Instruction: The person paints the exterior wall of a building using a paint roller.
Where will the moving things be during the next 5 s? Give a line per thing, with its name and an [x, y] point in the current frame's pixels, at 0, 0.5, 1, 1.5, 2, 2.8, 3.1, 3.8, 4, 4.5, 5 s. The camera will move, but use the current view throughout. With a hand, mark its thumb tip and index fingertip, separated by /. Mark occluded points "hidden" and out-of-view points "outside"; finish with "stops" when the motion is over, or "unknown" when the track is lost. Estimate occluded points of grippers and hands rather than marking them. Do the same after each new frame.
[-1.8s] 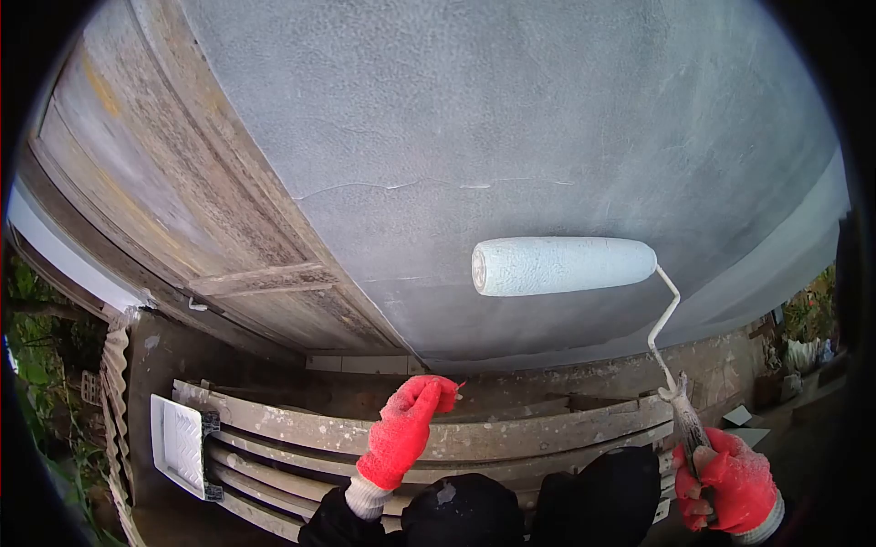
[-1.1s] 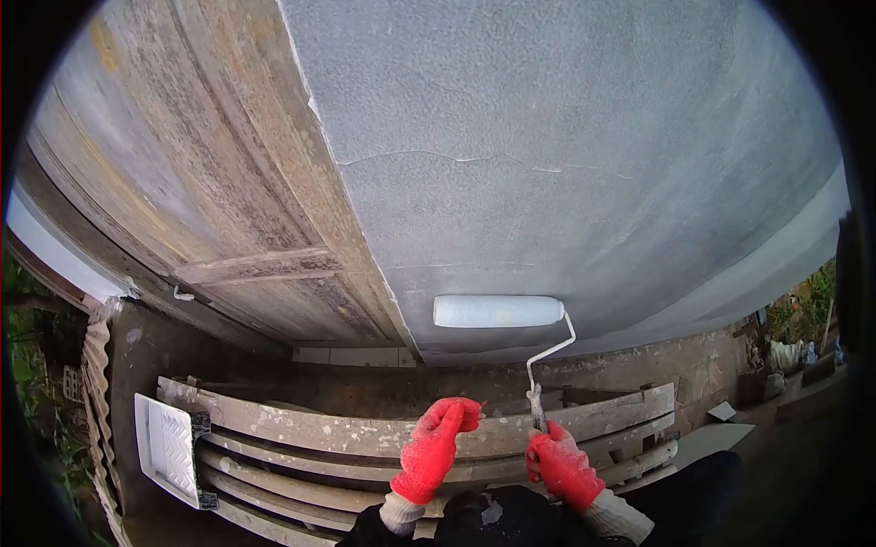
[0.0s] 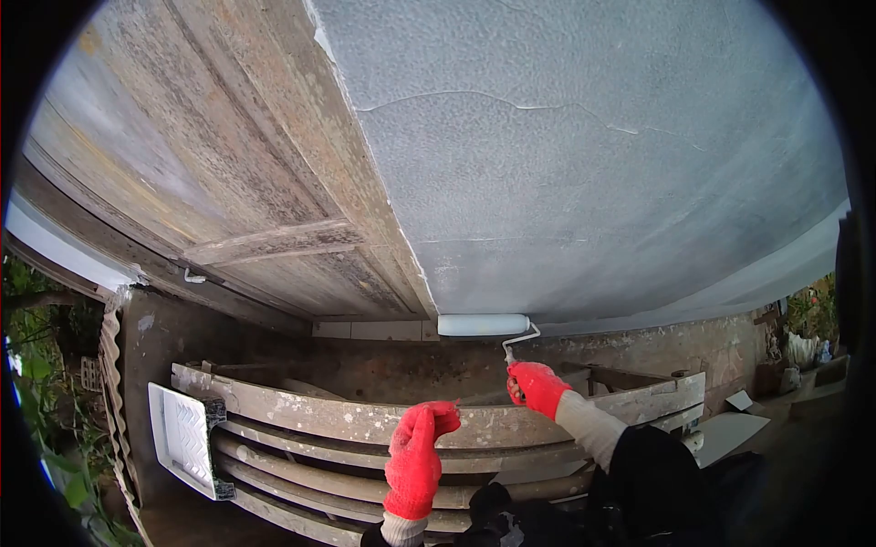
paint roller with pale blue sleeve: [485, 325] [474, 328] [485, 289] [489, 296] [459, 306] [450, 283] [452, 295] [447, 325] [451, 331] [458, 317] [574, 74]
left hand: [425, 411]/[445, 408] [409, 411]/[426, 409] [457, 397]/[474, 392] [477, 407]/[492, 398] [507, 400]/[521, 381] [474, 368]/[475, 379] [473, 364]/[472, 377] [424, 368]/[422, 363] [403, 393]/[406, 384] [418, 352]/[418, 341] unknown
right hand: [509, 365]/[513, 374] [479, 353]/[482, 360] [557, 438]/[547, 444] [531, 449]/[530, 444] [517, 475]/[520, 457] [452, 436]/[455, 418] [453, 425]/[456, 415] [456, 367]/[457, 371] [450, 343]/[454, 345] [465, 359]/[469, 362] unknown

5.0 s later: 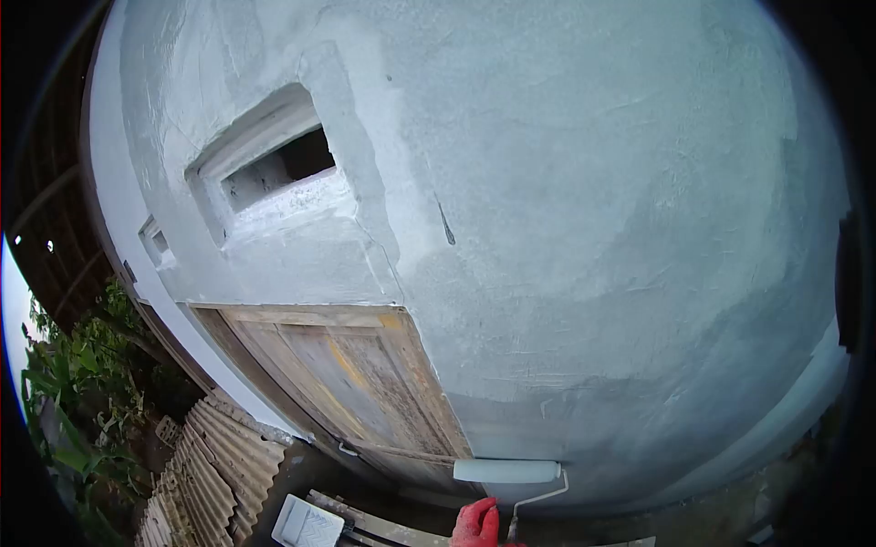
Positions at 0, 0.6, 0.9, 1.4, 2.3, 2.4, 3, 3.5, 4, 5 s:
paint roller with pale blue sleeve: [513, 484] [560, 378] [700, 346] [729, 238] [755, 208] [783, 107] hidden hidden hidden hidden

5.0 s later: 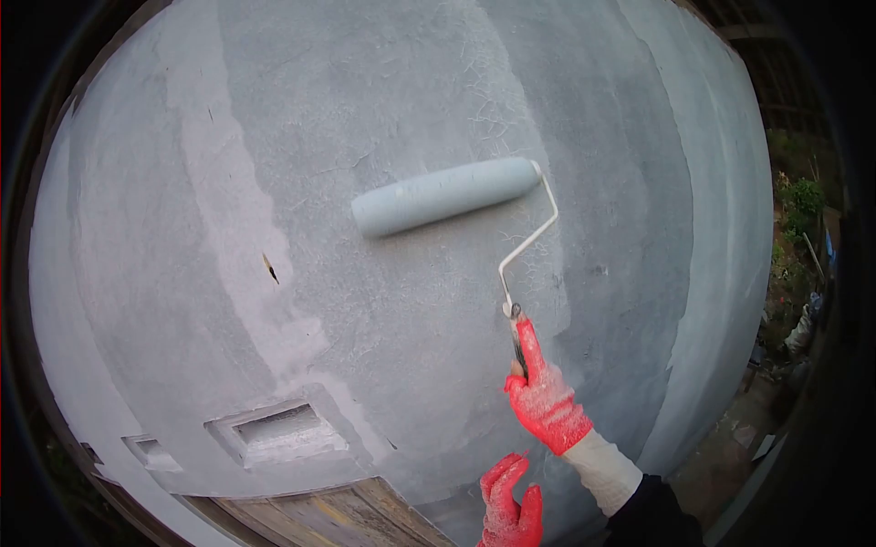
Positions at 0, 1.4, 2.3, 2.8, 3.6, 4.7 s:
paint roller with pale blue sleeve: [446, 196] [494, 227] [517, 302] [525, 385] outside outside
left hand: [529, 488]/[521, 462] [570, 441]/[563, 413] [578, 460]/[576, 433] [573, 492]/[571, 465] [530, 456]/[521, 423] [501, 464]/[488, 431]
right hand: [515, 373]/[524, 316] [544, 381]/[547, 380] [555, 424]/[559, 421] [553, 488]/[558, 484] [456, 34]/[470, 57] [412, 23]/[415, 7]

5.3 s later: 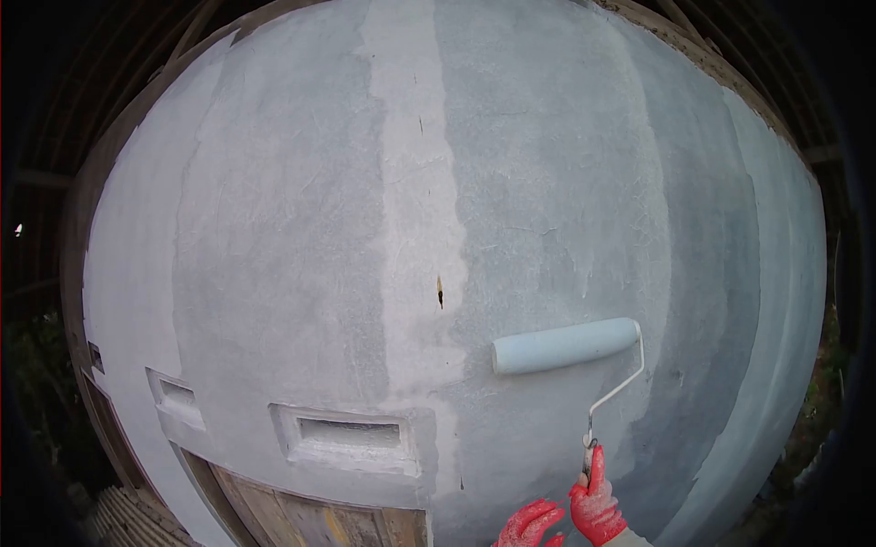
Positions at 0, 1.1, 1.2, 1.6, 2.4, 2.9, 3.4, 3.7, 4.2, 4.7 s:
paint roller with pale blue sleeve: [567, 346] [522, 484] [533, 485] [471, 500] [356, 507] [361, 521] [386, 520] [336, 520] [292, 475] [298, 505]
left hand: [555, 540]/[559, 510] outside/[530, 543] outside/[531, 542] outside outside outside outside outside [298, 519]/[302, 528] outside
right hand: [584, 473]/[602, 435] outside outside outside outside outside outside outside [278, 545]/[282, 540] outside/[280, 544]

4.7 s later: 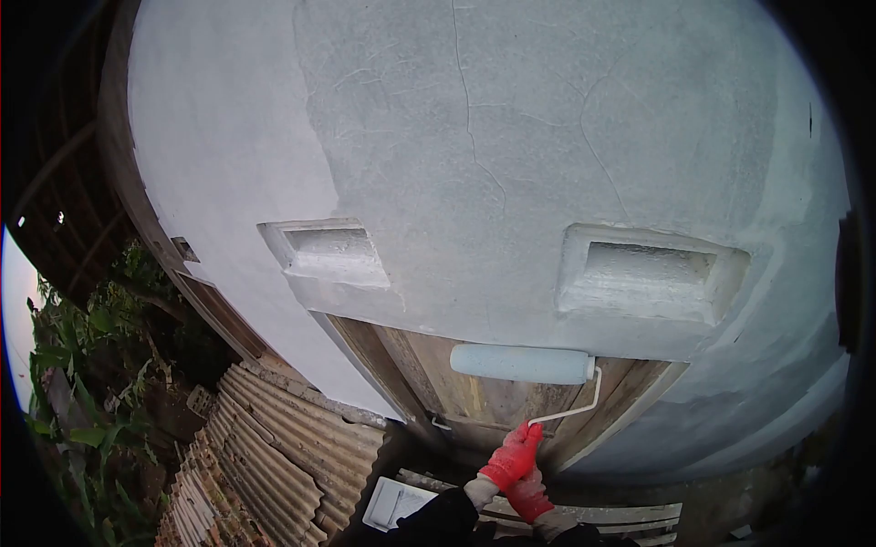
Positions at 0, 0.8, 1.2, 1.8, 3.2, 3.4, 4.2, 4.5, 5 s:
paint roller with pale blue sleeve: [523, 364] [489, 328] [471, 341] [464, 318] [671, 15] [655, 194] hidden hidden hidden
left hand: [534, 426]/[533, 433] [504, 400]/[502, 407] [490, 402]/[492, 414] [486, 384]/[486, 395] [722, 289]/[694, 234] [683, 362]/[664, 308] [642, 384]/[644, 313] [543, 402]/[535, 341] [591, 494]/[605, 447]
right hand: [501, 447]/[504, 430] [466, 439]/[475, 416] [453, 438]/[465, 412] [443, 419]/[457, 390] [690, 293]/[697, 288] [639, 376]/[650, 371] unknown

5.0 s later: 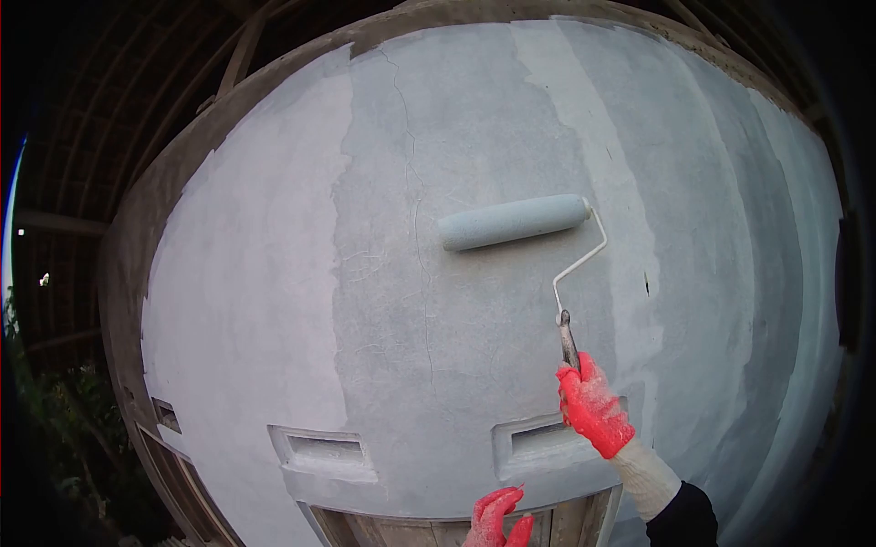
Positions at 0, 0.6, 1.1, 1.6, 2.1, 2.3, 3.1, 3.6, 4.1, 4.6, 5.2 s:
paint roller with pale blue sleeve: [515, 222] [430, 315] [435, 406] [418, 430] [428, 454] [439, 517] [378, 511] [367, 504] [312, 489] [326, 453] [344, 444]
left hand: [524, 521]/[516, 492] [484, 434]/[479, 428] [465, 490]/[460, 495] [453, 507]/[449, 515] [448, 531]/[443, 537] outside outside outside [339, 542]/outside [337, 523]/[338, 528] [369, 503]/[370, 514]
right hand: [557, 370]/[562, 375] [476, 458]/[479, 445] [473, 540]/[470, 530] outside outside outside outside outside outside outside outside

